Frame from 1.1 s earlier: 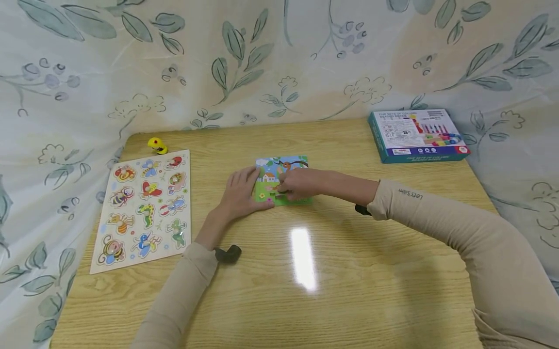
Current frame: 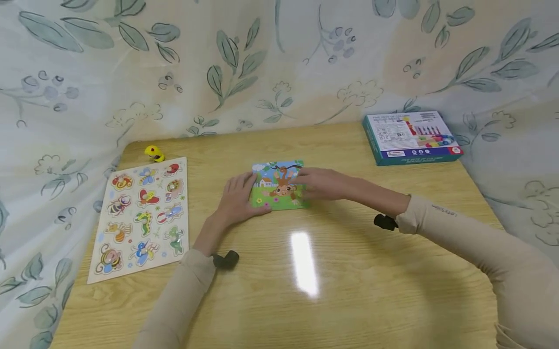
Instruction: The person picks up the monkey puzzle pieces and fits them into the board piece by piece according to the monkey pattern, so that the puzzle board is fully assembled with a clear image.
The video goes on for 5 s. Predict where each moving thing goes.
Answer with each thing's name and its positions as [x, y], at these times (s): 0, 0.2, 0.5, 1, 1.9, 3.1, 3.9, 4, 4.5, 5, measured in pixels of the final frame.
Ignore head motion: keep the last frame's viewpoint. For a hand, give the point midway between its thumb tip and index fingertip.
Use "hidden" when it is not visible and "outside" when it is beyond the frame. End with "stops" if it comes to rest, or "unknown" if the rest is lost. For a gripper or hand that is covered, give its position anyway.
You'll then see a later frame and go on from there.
green puzzle piece with orange detail: hidden [327, 187] [333, 191] [332, 190] [323, 181] [298, 197] stops
right hand: [300, 191] [326, 190] [340, 195] [333, 194] [324, 186] [301, 198] [296, 201] stops

